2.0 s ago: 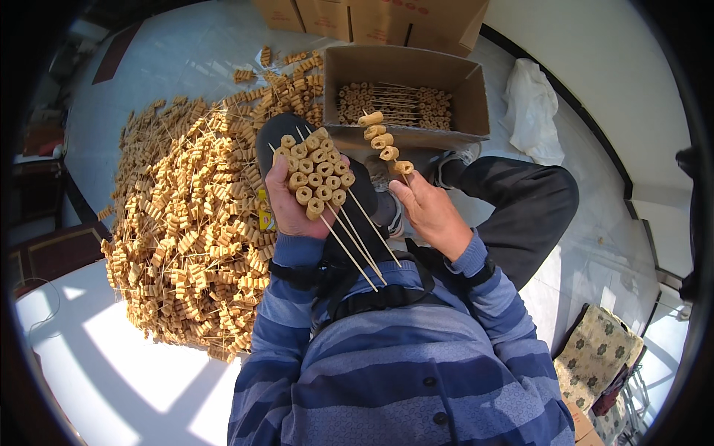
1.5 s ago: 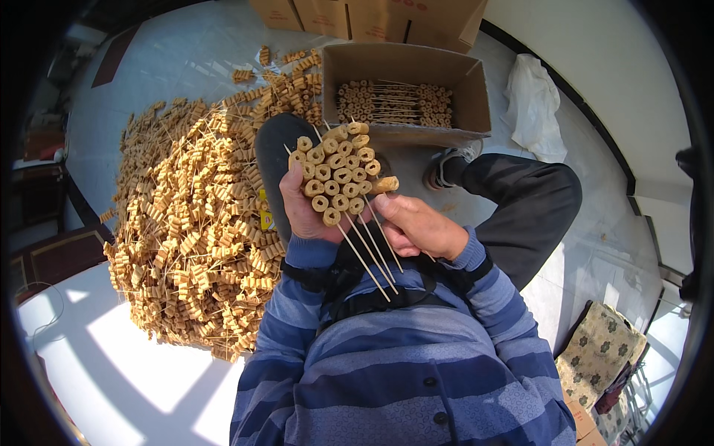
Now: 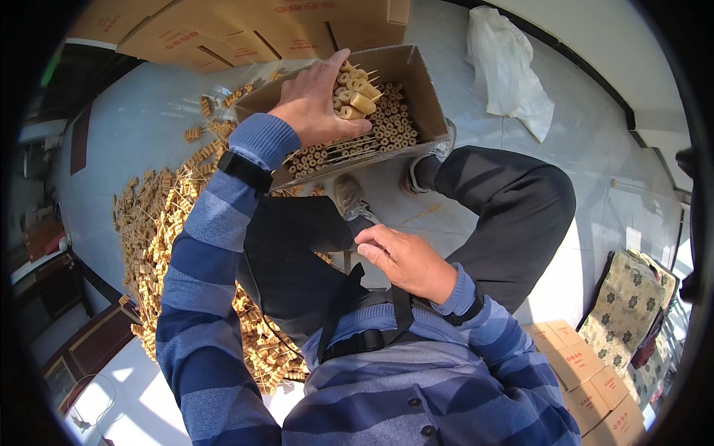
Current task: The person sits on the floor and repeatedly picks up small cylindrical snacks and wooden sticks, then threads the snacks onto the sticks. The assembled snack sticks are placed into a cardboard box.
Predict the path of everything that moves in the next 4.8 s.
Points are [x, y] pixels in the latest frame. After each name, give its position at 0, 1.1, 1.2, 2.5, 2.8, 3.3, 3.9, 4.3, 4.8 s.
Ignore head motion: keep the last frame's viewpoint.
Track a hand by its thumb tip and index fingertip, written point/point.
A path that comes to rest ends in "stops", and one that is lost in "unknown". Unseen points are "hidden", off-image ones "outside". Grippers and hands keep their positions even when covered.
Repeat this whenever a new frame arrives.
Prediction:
bunch of snack skewers: [353, 94] [357, 146] [358, 145] hidden hidden hidden hidden hidden hidden
bunch of snack skewers: hidden hidden hidden hidden hidden hidden [278, 325] [237, 351] [218, 344]
left hand: [360, 127]/[340, 56] [353, 166]/[349, 128] [354, 163]/[349, 125] [316, 297]/[316, 306] [314, 299]/[322, 302] [314, 306]/[317, 316] [296, 323]/[306, 320] [252, 346]/[260, 342] [247, 354]/[268, 349]
right hand: [365, 250]/[365, 240] [373, 248]/[377, 237] [371, 247]/[374, 236] [345, 266]/[349, 261] [342, 266]/[347, 261] [345, 265]/[350, 260] [339, 267]/[343, 260] [326, 273]/[330, 268] [228, 340]/[235, 333]

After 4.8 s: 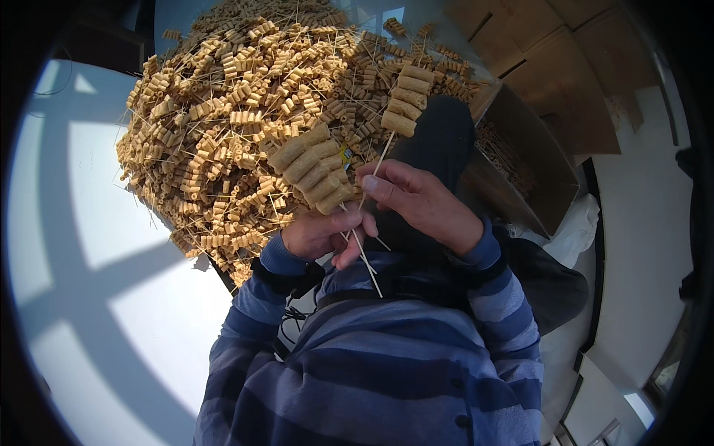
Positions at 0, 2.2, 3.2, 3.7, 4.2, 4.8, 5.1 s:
bunch of snack skewers: [329, 165] [425, 104] [493, 144] [510, 159] [487, 170] [480, 177] [476, 176]
left hand: [352, 208]/[370, 225] [297, 212]/[299, 216] [462, 105]/[472, 101] [494, 135]/[505, 123] [460, 129]/[495, 134] [448, 130]/[487, 139] [449, 131]/[484, 144]
right hand: [379, 178]/[365, 179] [436, 181]/[420, 193] [493, 231]/[476, 232] [495, 238]/[478, 236] [476, 251]/[459, 249] [477, 253]/[458, 239] [490, 247]/[463, 237]

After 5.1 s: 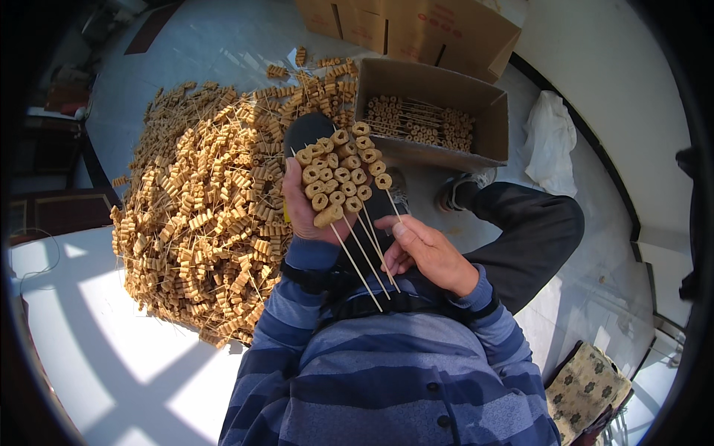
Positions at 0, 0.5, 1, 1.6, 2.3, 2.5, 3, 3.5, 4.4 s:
bunch of snack skewers: [340, 173] [345, 176] [358, 166] [417, 122] [438, 113] [431, 118] [425, 122] [422, 121] hidden
left hand: [281, 159]/[334, 139] [288, 158]/[355, 139] [317, 154]/[360, 136] [422, 130]/[411, 96] [427, 126]/[452, 99] [419, 129]/[444, 103] [416, 132]/[432, 106] [415, 127]/[423, 109] [258, 282]/[256, 288]
right hand: [401, 224]/[380, 228] [399, 230]/[374, 239] [358, 230]/[399, 154] [414, 177]/[440, 137] [422, 203]/[428, 175] [424, 200]/[428, 174] [420, 203]/[421, 185] [418, 205]/[420, 188] [385, 231]/[386, 222]

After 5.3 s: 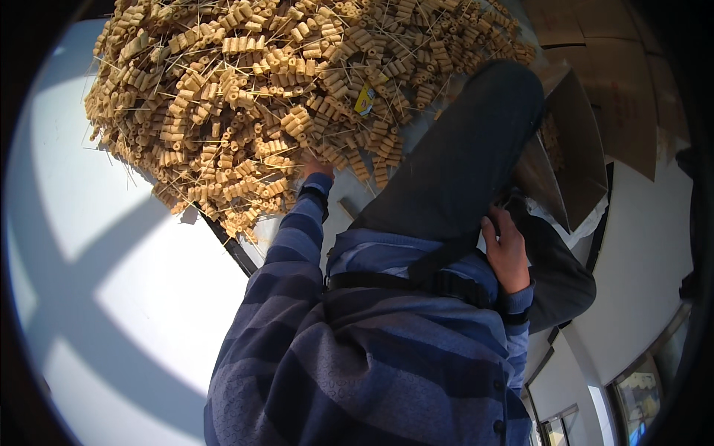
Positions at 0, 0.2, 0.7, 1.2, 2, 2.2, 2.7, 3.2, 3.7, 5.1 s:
bunch of snack skewers: hidden hidden [313, 154] [367, 102] [490, 101] [488, 100] [489, 109] [487, 107] [489, 106] [575, 178]
left hand: [330, 166]/[316, 162] [330, 167]/[321, 171] [311, 196]/[318, 205] [398, 214]/[408, 227] [335, 153]/[343, 159] [331, 143]/[336, 147] [377, 188]/[367, 198] [355, 188]/[350, 190] [307, 163]/[318, 179] [552, 141]/[540, 128]
right hand: [488, 219]/[490, 208] [487, 220]/[489, 209] [485, 211]/[476, 194] [384, 216]/[381, 186] [484, 148]/[453, 157] [482, 151]/[453, 160] [480, 157]/[452, 167] [476, 160]/[449, 169] [474, 164]/[446, 171] [539, 236]/[517, 236]

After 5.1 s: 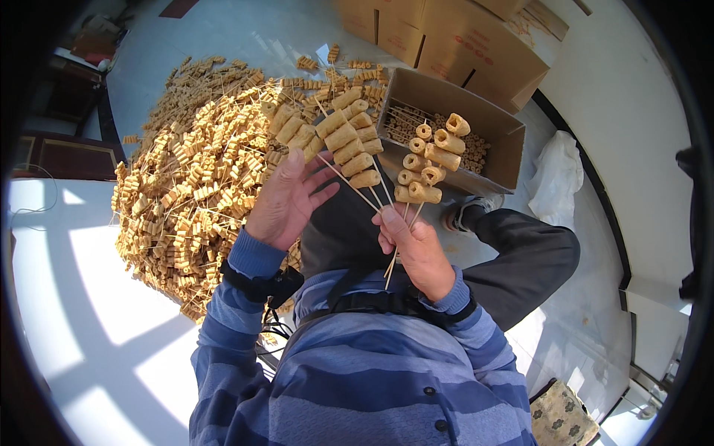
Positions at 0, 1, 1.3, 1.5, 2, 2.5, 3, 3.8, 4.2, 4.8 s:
bunch of snack skewers: [374, 148] [369, 158] [362, 155] [355, 162] [348, 165] [339, 174] [328, 166] [349, 173] [352, 174] [342, 157]
left hand: [296, 152]/[322, 145] [312, 154]/[315, 133] [306, 148]/[314, 125] [291, 156]/[314, 130] [282, 159]/[312, 139] [282, 159]/[320, 141] [276, 152]/[323, 131] [298, 165]/[362, 139] [307, 161]/[368, 142] [310, 157]/[355, 125]
right hand: [386, 212]/[375, 225] [388, 211]/[374, 224] [384, 217]/[369, 231] [377, 225]/[363, 238] [377, 222]/[360, 230] [368, 234]/[352, 249] [403, 200]/[376, 219] [382, 222]/[376, 274] [378, 221]/[375, 277] [333, 189]/[388, 126]

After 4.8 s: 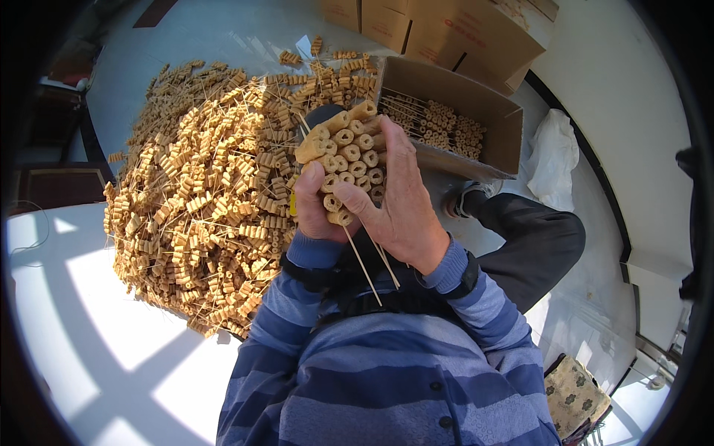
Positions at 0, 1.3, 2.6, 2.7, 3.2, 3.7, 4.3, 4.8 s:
bunch of snack skewers: [345, 162] [368, 138] [397, 137] [397, 138] [402, 141] hidden hidden hidden
left hand: [311, 166]/[355, 124] [346, 142]/[373, 114] [281, 177]/[263, 164] [286, 187]/[269, 170] [302, 221]/[295, 206] [291, 271]/[289, 271] [301, 251]/[307, 255] [310, 242]/[316, 243]
right hand: [339, 197]/[391, 123] [359, 176]/[394, 117] [406, 157]/[400, 122] [405, 156]/[401, 123] [400, 149]/[400, 125] [416, 123]/[420, 107] [455, 134]/[456, 121] [445, 138]/[446, 124]

